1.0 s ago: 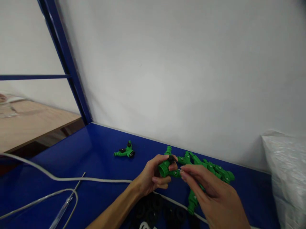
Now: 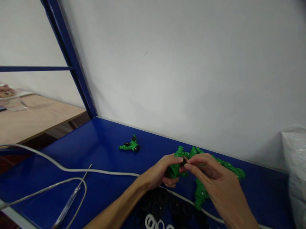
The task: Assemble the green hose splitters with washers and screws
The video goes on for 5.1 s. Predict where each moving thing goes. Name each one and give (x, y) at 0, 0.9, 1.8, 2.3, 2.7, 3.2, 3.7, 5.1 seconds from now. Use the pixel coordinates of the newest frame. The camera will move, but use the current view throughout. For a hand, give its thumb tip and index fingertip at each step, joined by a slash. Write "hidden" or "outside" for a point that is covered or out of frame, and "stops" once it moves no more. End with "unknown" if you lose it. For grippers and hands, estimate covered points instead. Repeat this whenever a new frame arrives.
green Y-shaped hose splitter: (176, 167) (176, 166) (172, 160) stops
red and blue handled screwdriver: hidden outside (225, 200) (220, 180) (219, 180) (213, 174) (212, 174) (211, 181)
small silver screw: (184, 160) (183, 159) (178, 154) (181, 157) (182, 156) (182, 157) (182, 156) (181, 159)
left hand: (184, 159)/(183, 168) (179, 153)/(184, 161) (175, 150)/(180, 156) (177, 151)/(182, 157) (178, 152)/(182, 157) stops
right hand: (187, 163)/(189, 164) (201, 172)/(198, 168) unknown

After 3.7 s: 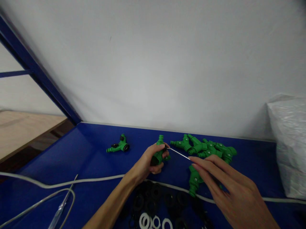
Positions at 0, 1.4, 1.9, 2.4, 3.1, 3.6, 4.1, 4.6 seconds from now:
red and blue handled screwdriver: (196, 163) (199, 169) (196, 164) (195, 163) (197, 166) (199, 169) (197, 165) (197, 164)
left hand: (165, 145)/(169, 149) (166, 146)/(170, 150) (167, 146)/(170, 149) (175, 152)/(170, 149) (169, 147)/(172, 152) stops
right hand: (211, 175)/(188, 167) (201, 175)/(188, 169) (209, 172)/(188, 167) (205, 172)/(188, 164) (209, 177)/(189, 168) (195, 169)/(194, 171) (208, 174)/(191, 170) (213, 175)/(194, 168)

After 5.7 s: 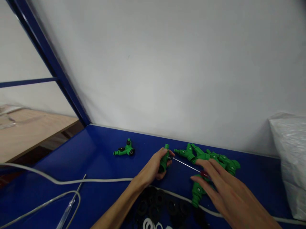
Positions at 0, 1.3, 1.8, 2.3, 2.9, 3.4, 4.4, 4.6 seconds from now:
green Y-shaped hose splitter: (165, 160) (167, 160) (167, 160) (166, 160) (163, 156) (159, 152) (161, 157) (160, 158)
red and blue handled screwdriver: (201, 172) (198, 171) (199, 174) (200, 175) (191, 161) (182, 154) (186, 155) (185, 154)
small silver screw: (172, 157) (172, 160) (172, 160) (172, 159) (167, 152) (164, 150) (168, 151) (168, 153)
left hand: (167, 148)/(174, 155) (169, 150)/(174, 158) (169, 149)/(174, 158) (168, 149)/(174, 156) (160, 141)/(172, 150) (159, 139)/(166, 148) (160, 141)/(168, 150) (162, 142)/(169, 153)
right hand: (212, 188)/(194, 176) (217, 186)/(198, 175) (212, 185)/(194, 175) (217, 184)/(197, 178) (220, 172)/(189, 162) (202, 163)/(181, 155) (208, 165)/(188, 162) (205, 161)/(187, 156)

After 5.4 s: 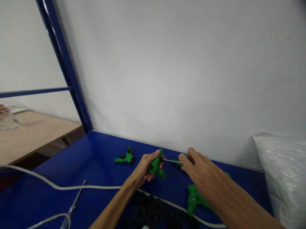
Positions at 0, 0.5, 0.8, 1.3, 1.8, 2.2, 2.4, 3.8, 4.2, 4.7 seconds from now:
green Y-shaped hose splitter: (157, 165) (156, 165) (156, 167) (157, 168) (160, 169) (159, 169) (159, 168) (161, 169) (162, 169) (161, 164)
red and blue handled screwdriver: (180, 162) (179, 163) (176, 163) (174, 167) (188, 176) (180, 172) (182, 172) (183, 177) (183, 178) outside
left hand: (160, 151)/(166, 160) (158, 149)/(165, 159) (158, 150)/(166, 161) (162, 153)/(166, 164) (165, 155)/(169, 165) (164, 155)/(169, 165) (164, 155)/(169, 164) (166, 156)/(172, 164) (167, 158)/(172, 164) (161, 151)/(167, 157)
right hand: (190, 162)/(180, 164) (185, 164)/(180, 164) (188, 165)/(179, 169) (187, 173)/(178, 172) (186, 180)/(185, 172) (190, 178)/(182, 176) (185, 175)/(183, 184) (192, 188)/(179, 180) (185, 178)/(185, 188) outside

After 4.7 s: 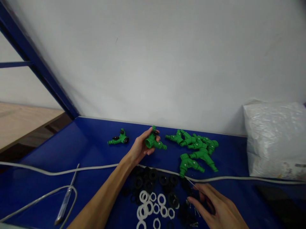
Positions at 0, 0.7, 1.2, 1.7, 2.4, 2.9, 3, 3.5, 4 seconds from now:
green Y-shaped hose splitter: (153, 141) (158, 135) (160, 138) (161, 140) (163, 134) (164, 133) (164, 134) (165, 135) (166, 136)
red and blue handled screwdriver: (200, 192) (192, 141) (182, 143) (183, 141) (186, 139) (186, 144) (184, 145) (183, 148) (175, 149)
black valve knob: hidden (176, 142) (172, 144) (172, 143) (173, 142) (170, 140) stops
left hand: (153, 128)/(160, 133) (161, 140)/(163, 131) (155, 129)/(166, 134) (157, 130)/(165, 133) (167, 141)/(172, 137) (167, 138)/(171, 135) (167, 139)/(171, 135) (168, 141)/(172, 141) (169, 140)/(172, 144)
right hand: (192, 197)/(191, 190) (179, 144)/(175, 143) (168, 145)/(167, 143) unknown

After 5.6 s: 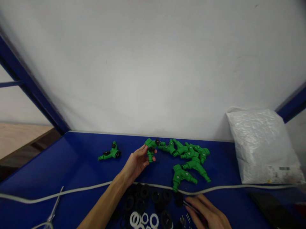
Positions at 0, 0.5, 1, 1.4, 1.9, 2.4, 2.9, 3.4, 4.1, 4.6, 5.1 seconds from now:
green Y-shaped hose splitter: (151, 146) (151, 147) (151, 147) (153, 147) (157, 152) (158, 153) (159, 153) (159, 154) (160, 154) (150, 145) (150, 144)
red and blue handled screwdriver: hidden hidden hidden (185, 154) (176, 163) (177, 163) (170, 168) (175, 162) (176, 160) (169, 158) (170, 160)
black valve knob: (151, 149) (151, 150) (151, 151) (152, 152) (158, 158) (159, 159) (159, 158) (158, 159) (160, 160) (152, 150) (151, 149)
small silver screw: hidden hidden hidden (167, 149) (162, 157) (161, 158) hidden hidden hidden (154, 150) (153, 149)
left hand: (151, 147)/(153, 147) (150, 147)/(153, 148) (150, 147)/(153, 148) (153, 148)/(156, 148) (159, 152)/(161, 150) (159, 153)/(163, 152) (160, 154)/(162, 154) (159, 153)/(163, 152) (159, 154)/(162, 152) (151, 145)/(151, 144) (150, 145)/(151, 143)

